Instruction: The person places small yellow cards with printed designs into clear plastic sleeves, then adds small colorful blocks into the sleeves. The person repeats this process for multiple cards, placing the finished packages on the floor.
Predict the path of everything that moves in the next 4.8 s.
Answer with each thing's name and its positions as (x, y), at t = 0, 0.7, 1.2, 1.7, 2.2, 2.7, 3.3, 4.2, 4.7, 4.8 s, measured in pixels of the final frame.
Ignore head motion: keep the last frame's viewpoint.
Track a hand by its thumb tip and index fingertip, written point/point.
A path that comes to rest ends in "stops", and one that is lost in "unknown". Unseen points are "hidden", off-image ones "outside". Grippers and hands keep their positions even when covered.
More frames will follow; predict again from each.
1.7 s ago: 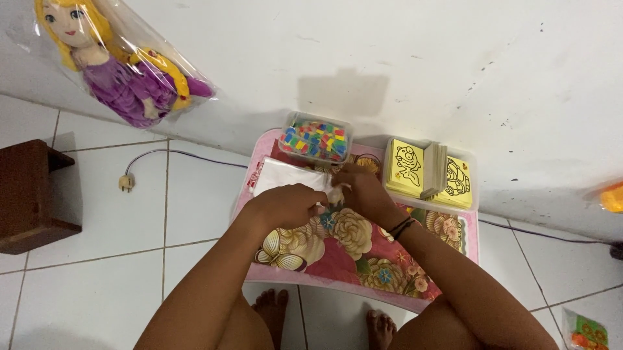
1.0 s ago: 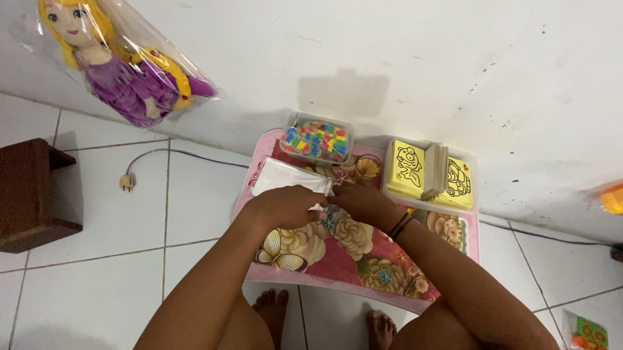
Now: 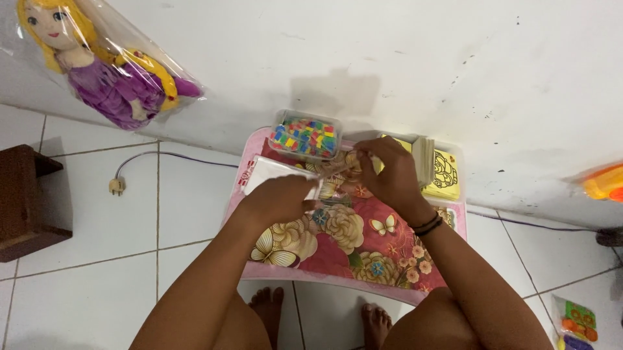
clear plastic sleeve: (326, 182) (343, 195) (351, 197) (361, 202) (367, 204) (364, 198) (367, 201) (354, 196) stops
left hand: (318, 206)/(314, 191) (341, 197)/(345, 192) (352, 201)/(348, 191) (377, 213)/(363, 201) (392, 203)/(384, 172) (365, 201)/(358, 192) (362, 194)/(363, 188) (343, 196)/(341, 193) stops
right hand: (361, 155)/(354, 150) (371, 181)/(369, 159) (393, 187)/(395, 172) (387, 193)/(393, 194) (396, 185)/(400, 182) (401, 176)/(397, 189) (413, 172)/(406, 188) (388, 180)/(388, 174) (394, 177)/(390, 177) (397, 174)/(388, 170)

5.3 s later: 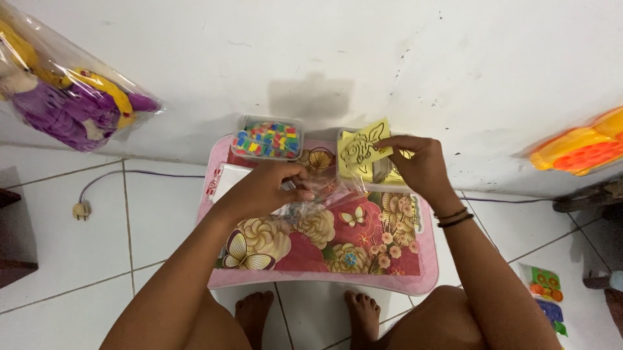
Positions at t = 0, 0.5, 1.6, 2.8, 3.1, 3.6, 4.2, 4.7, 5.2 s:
clear plastic sleeve: (321, 192) (327, 199) (322, 192) (337, 197) (337, 194) (337, 196) (337, 193) (325, 185) (288, 197)
yellow card with fish drawing: (366, 146) (388, 140) (361, 164) (345, 193) (338, 194) (340, 195) (335, 196) (317, 189) (265, 203)
left hand: (313, 197)/(307, 191) (316, 198)/(315, 192) (311, 192)/(309, 186) (342, 188)/(347, 183) (336, 186)/(343, 171) (335, 183)/(342, 173) (333, 178)/(335, 174) (315, 185)/(322, 170) (268, 201)/(283, 175)
right hand: (385, 150)/(373, 144) (411, 144)/(419, 106) (381, 165)/(378, 142) (361, 171)/(348, 177) (351, 188)/(350, 171) (346, 186)/(343, 176) (352, 180)/(350, 175) (342, 177)/(347, 170) (337, 156)/(342, 161)

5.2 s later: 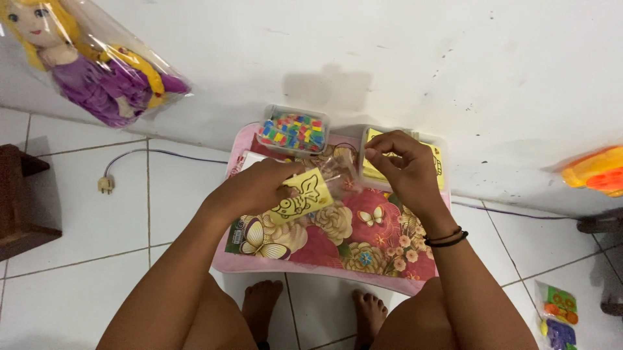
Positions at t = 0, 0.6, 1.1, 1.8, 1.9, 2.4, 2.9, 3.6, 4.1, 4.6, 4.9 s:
clear plastic sleeve: (311, 191) (284, 203) (285, 198) (291, 196) (293, 197) (315, 188) (343, 202) (354, 217) (359, 212) stops
yellow card with fish drawing: (302, 195) (271, 211) (274, 205) (280, 203) (283, 204) (305, 196) (331, 207) (341, 223) (347, 219) stops
small packet of colorful blocks: hidden hidden hidden hidden hidden (372, 154) (381, 184) (409, 193) (378, 191) (367, 196) (365, 202)
left hand: (292, 193)/(308, 168) (265, 202)/(287, 184) (265, 200)/(287, 178) (270, 198)/(292, 175) (273, 198)/(294, 176) (300, 194)/(314, 174) (325, 201)/(337, 171) (334, 221)/(353, 184) (338, 208)/(356, 180) (352, 206)/(369, 181) (349, 210)/(370, 184)
right hand: (366, 153)/(371, 159) (340, 157)/(334, 151) (336, 173)/(312, 146) (331, 142)/(328, 138) (338, 134)/(335, 129) (380, 147)/(373, 138) (398, 182)/(390, 164) (425, 178)/(420, 165) (394, 190)/(395, 173) (380, 190)/(376, 172) (376, 203)/(372, 189)

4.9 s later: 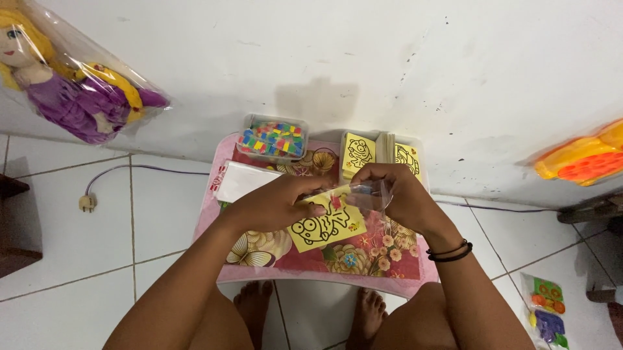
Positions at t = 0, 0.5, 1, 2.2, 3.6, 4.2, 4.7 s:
clear plastic sleeve: (337, 213) (338, 217) (340, 220) (352, 208) (338, 180) (314, 142) (311, 147)
yellow card with fish drawing: (326, 220) (327, 223) (330, 226) (342, 209) (327, 187) (305, 153) (303, 157)
small packet of colorful blocks: (343, 202) (346, 207) (331, 208) (325, 193) (309, 176) (283, 146) (283, 150)
left hand: (325, 210)/(345, 184) (329, 217)/(347, 185) (337, 220)/(353, 191) (322, 191)/(329, 184) (312, 185)/(315, 177) (293, 153)/(296, 156) (281, 157)/(288, 159)
right hand: (353, 202)/(349, 189) (357, 206)/(353, 190) (339, 205)/(343, 197) (345, 195)/(341, 186) (372, 154)/(362, 151) (341, 170)/(343, 160) (339, 166)/(333, 153)

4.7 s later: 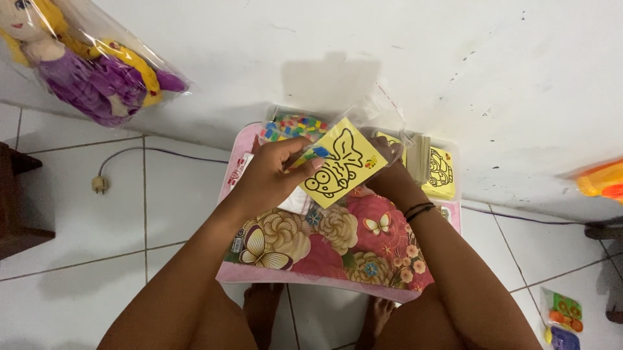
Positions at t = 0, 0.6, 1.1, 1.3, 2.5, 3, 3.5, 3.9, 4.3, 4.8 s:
clear plastic sleeve: (347, 153) (357, 157) (377, 200) (379, 209) (381, 198) (382, 187) (381, 187) stops
yellow card with fish drawing: (337, 162) (346, 168) (364, 206) (366, 215) (367, 205) (367, 194) (367, 193) (368, 193) (375, 196) (377, 194)
small packet of colorful blocks: (315, 154) (325, 155) (347, 187) (351, 194) (347, 187) (346, 178) (347, 178) (350, 180) (353, 189) (351, 199)
left hand: (314, 162)/(319, 164) (331, 161)/(334, 168) (354, 197)/(359, 194) (354, 203)/(363, 193) (355, 196)/(364, 192) (350, 186)/(359, 184) (349, 186)/(356, 184) (355, 186)/(360, 188) (357, 201)/(359, 187) (360, 202)/(364, 184)
right hand: (364, 166)/(359, 151) (412, 132)/(414, 133) (464, 169)/(458, 169) (452, 185)/(447, 185) (479, 186)/(420, 204) (431, 209)/(419, 193) (421, 205)/(421, 193) (415, 201)/(418, 192) (425, 191)/(419, 190) (426, 187)/(437, 145)

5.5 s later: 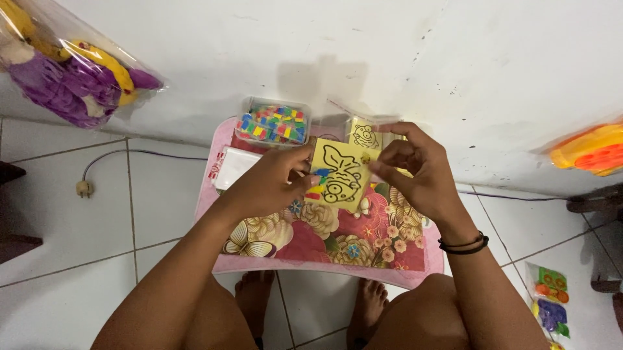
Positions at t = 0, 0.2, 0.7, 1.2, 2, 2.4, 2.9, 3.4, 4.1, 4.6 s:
clear plastic sleeve: (346, 162) (345, 161) (348, 160) (347, 166) (337, 174) (337, 175) (344, 165) (343, 171) (343, 163) (347, 160)
yellow card with fish drawing: (342, 174) (341, 173) (345, 171) (344, 177) (333, 188) (333, 189) (343, 176) (341, 185) (341, 175) (349, 163)
small packet of colorful blocks: (318, 182) (318, 181) (319, 180) (323, 184) (312, 198) (311, 198) (322, 183) (319, 197) (320, 184) (323, 171)
left hand: (317, 173)/(326, 166) (319, 175)/(330, 168) (318, 174)/(333, 161) (327, 174)/(332, 167) (310, 163)/(321, 155) (311, 162)/(324, 157) (314, 160)/(329, 162) (307, 154)/(325, 157) (308, 153)/(326, 153) (315, 154)/(324, 123)
right hand: (371, 169)/(375, 127) (376, 160)/(380, 124) (376, 159)/(380, 128) (369, 172)/(374, 128) (374, 167)/(373, 152) (394, 139)/(377, 140) (367, 161)/(371, 151) (373, 148)/(375, 147) (365, 171)/(369, 136) (368, 163)/(372, 140)

